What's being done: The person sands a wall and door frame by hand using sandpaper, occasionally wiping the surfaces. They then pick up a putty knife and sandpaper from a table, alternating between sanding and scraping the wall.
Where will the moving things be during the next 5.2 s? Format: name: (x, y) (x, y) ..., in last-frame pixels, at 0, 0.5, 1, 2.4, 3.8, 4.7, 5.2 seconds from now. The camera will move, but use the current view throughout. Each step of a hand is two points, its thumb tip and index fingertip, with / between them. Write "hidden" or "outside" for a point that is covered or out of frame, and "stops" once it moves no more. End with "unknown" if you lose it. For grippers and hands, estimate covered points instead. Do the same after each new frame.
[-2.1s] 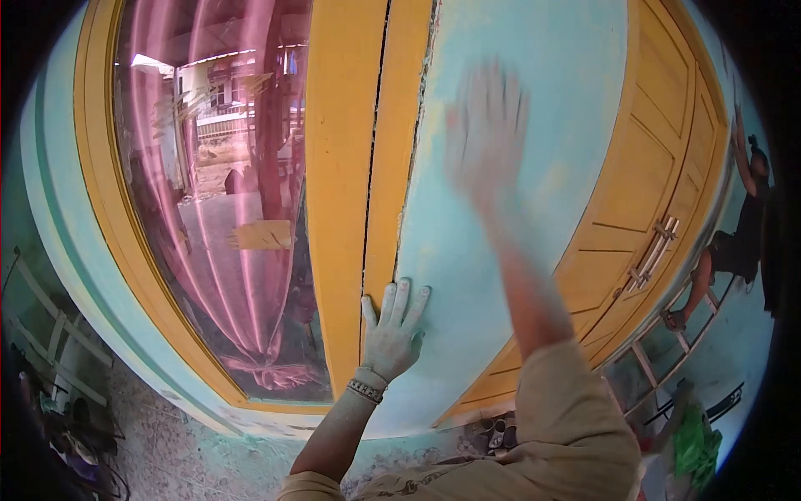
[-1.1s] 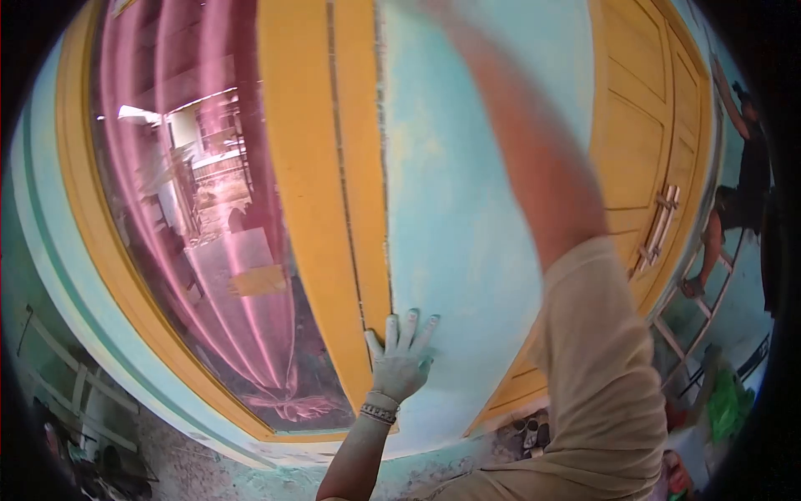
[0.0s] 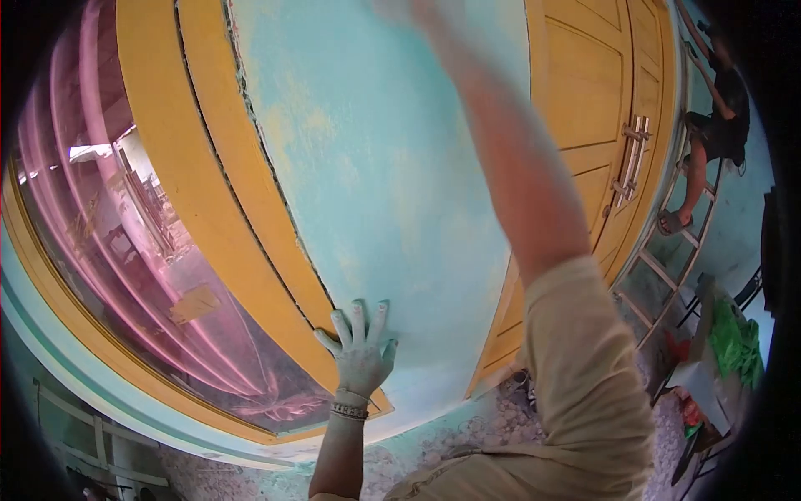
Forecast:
folded dusty sandpaper sheet: hidden hidden hidden (400, 279) (361, 275) (367, 325) (386, 345)

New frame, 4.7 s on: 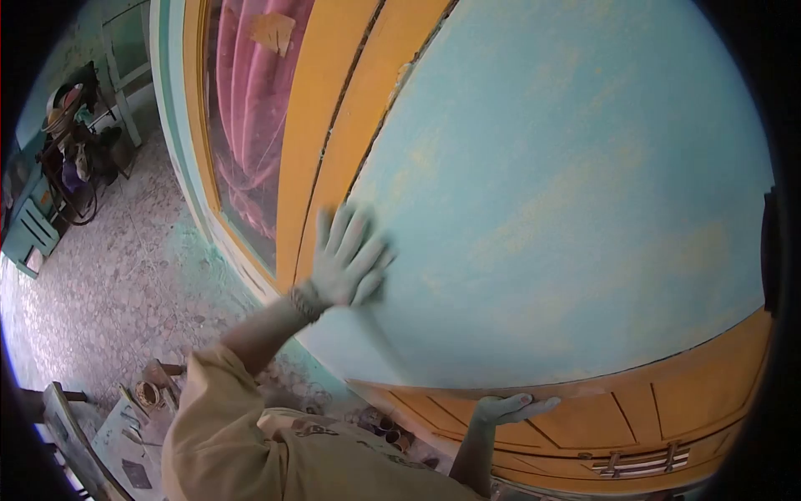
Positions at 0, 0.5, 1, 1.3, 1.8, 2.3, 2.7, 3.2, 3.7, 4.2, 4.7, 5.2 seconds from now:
folded dusty sandpaper sheet: (360, 248) (351, 282) (389, 247) (403, 256) (425, 323) (495, 332) (514, 339) (539, 349) (490, 373) (511, 386) (484, 386) (463, 386)
left hand: (380, 274)/(382, 235) (370, 296)/(367, 265) (405, 278)/(415, 233) (421, 281)/(425, 234) (438, 342)/(439, 300) (508, 348)/(527, 294) (680, 302)/(731, 240) (545, 356)/(572, 308) (494, 387)/(516, 361) (507, 377)/(540, 363) (645, 364)/(684, 338) (453, 414)/(472, 378)
right hand: (524, 398)/(557, 396) (523, 401)/(556, 395) (518, 398)/(549, 397) (516, 395)/(547, 396) (517, 399)/(550, 398) (517, 395)/(548, 394) (519, 397)/(551, 394) (521, 395)/(554, 395) (522, 396)/(557, 397) (528, 402)/(560, 398) (530, 400)/(559, 397) (474, 406)/(505, 402)

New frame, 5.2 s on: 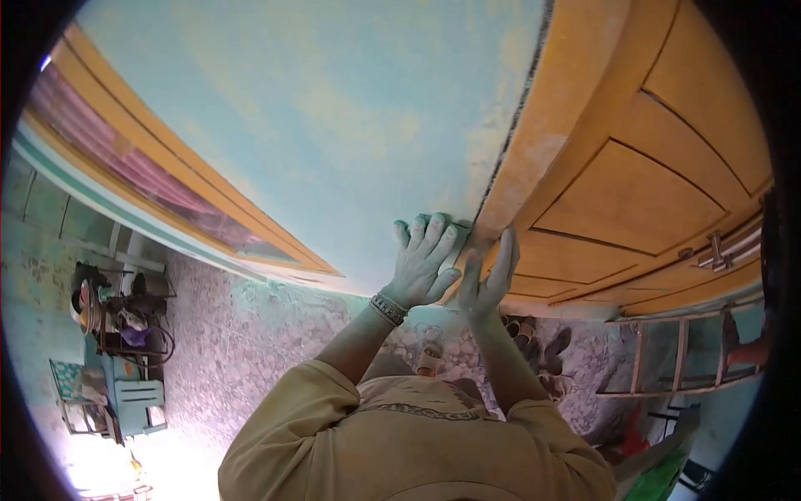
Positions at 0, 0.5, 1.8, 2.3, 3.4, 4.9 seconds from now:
folded dusty sandpaper sheet: (448, 238) (444, 227) (345, 300) (385, 300) (411, 177) (342, 94)
left hand: (460, 272)/(452, 224) (390, 237)/(387, 199) (326, 273)/(341, 283) (374, 302)/(379, 292) (266, 173)/(240, 136) (268, 187)/(253, 150)
right hand: (471, 251)/(505, 228) (430, 240)/(488, 226) (361, 329)/(351, 327) (397, 333)/(407, 310) (426, 157)/(456, 175) (316, 35)/(372, 76)

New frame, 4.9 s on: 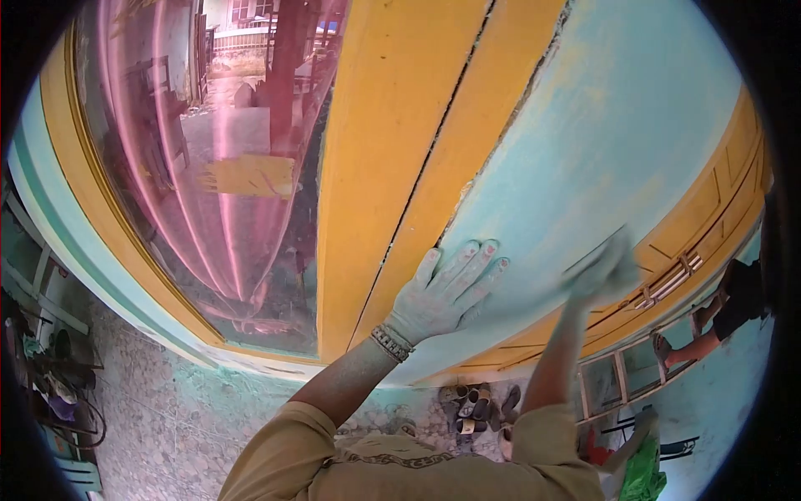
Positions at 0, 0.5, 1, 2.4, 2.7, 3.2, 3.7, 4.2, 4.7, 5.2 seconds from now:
folded dusty sandpaper sheet: (596, 258) (590, 268) (606, 246) (633, 161) (521, 294) (514, 295) (507, 290) (467, 334) (531, 341) (583, 298)
left hand: (483, 296)/(498, 266) (475, 291)/(492, 260) (478, 290)/(490, 258) (476, 294)/(491, 264) (472, 298)/(486, 265) (473, 299)/(478, 265) (473, 309)/(476, 271) (471, 308)/(467, 271) (534, 316)/(523, 278) (575, 326)/(570, 292)
right hand: (619, 239)/(599, 250) (602, 253)/(592, 272) (615, 230)/(606, 253) (620, 189)/(622, 195) (534, 273)/(539, 267) (522, 275)/(534, 275) (503, 269)/(524, 282) (468, 333)/(476, 337) (533, 336)/(537, 332) (584, 308)/(581, 294)

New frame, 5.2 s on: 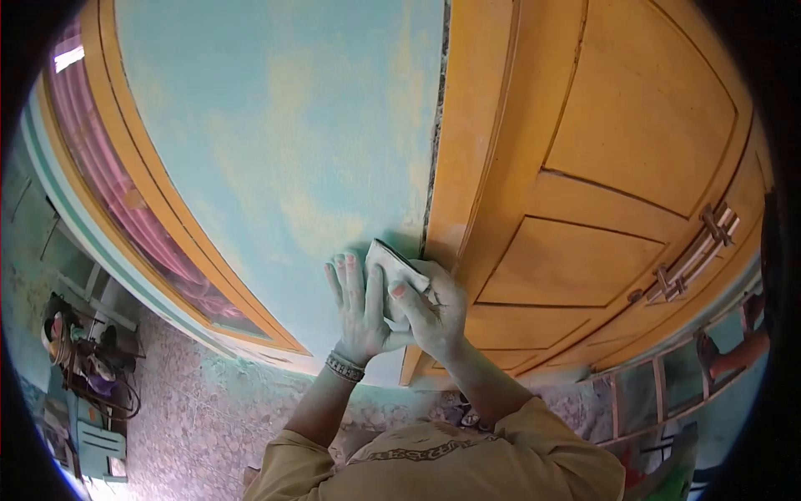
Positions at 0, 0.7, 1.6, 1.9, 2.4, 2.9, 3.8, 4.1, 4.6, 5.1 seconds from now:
folded dusty sandpaper sheet: (396, 273) (393, 248) outside (394, 89) (327, 147) (296, 183) outside (238, 26) (275, 179) (306, 223)
left hand: (414, 316)/(371, 263) (420, 261)/(380, 228) unknown
right hand: (391, 286)/(399, 268) (452, 263)/(454, 241) (459, 262)/(455, 242) (453, 265)/(456, 246) (440, 262)/(452, 237) (426, 237)/(454, 194) (428, 235)/(454, 199) stops

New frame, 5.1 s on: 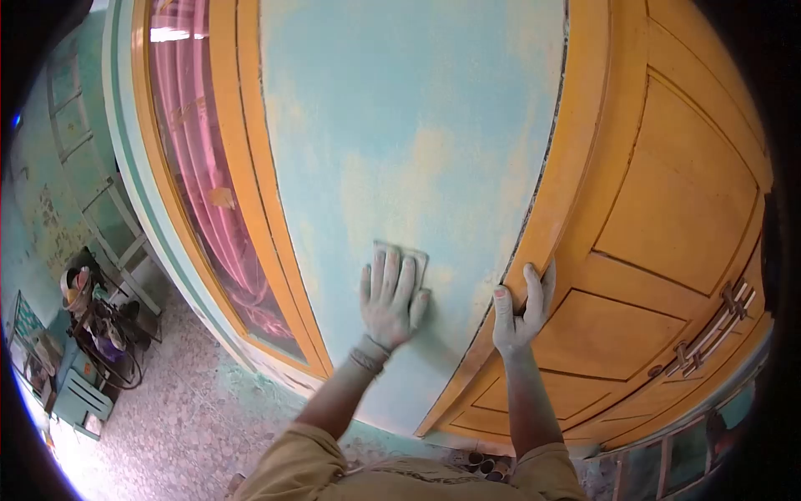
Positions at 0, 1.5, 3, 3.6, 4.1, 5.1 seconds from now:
folded dusty sandpaper sheet: (402, 264) hidden (380, 160) (339, 136) (345, 196) (327, 142)
left hand: (417, 282)/(401, 243) outside (430, 186)/(398, 114) (397, 156)/(350, 90) (404, 212)/(355, 147) (399, 158)/(337, 82)
right hand: (504, 289)/(527, 266) (505, 290)/(530, 264) (508, 292)/(529, 271) (513, 182)/(559, 150) (510, 188)/(559, 158) (512, 194)/(560, 162)

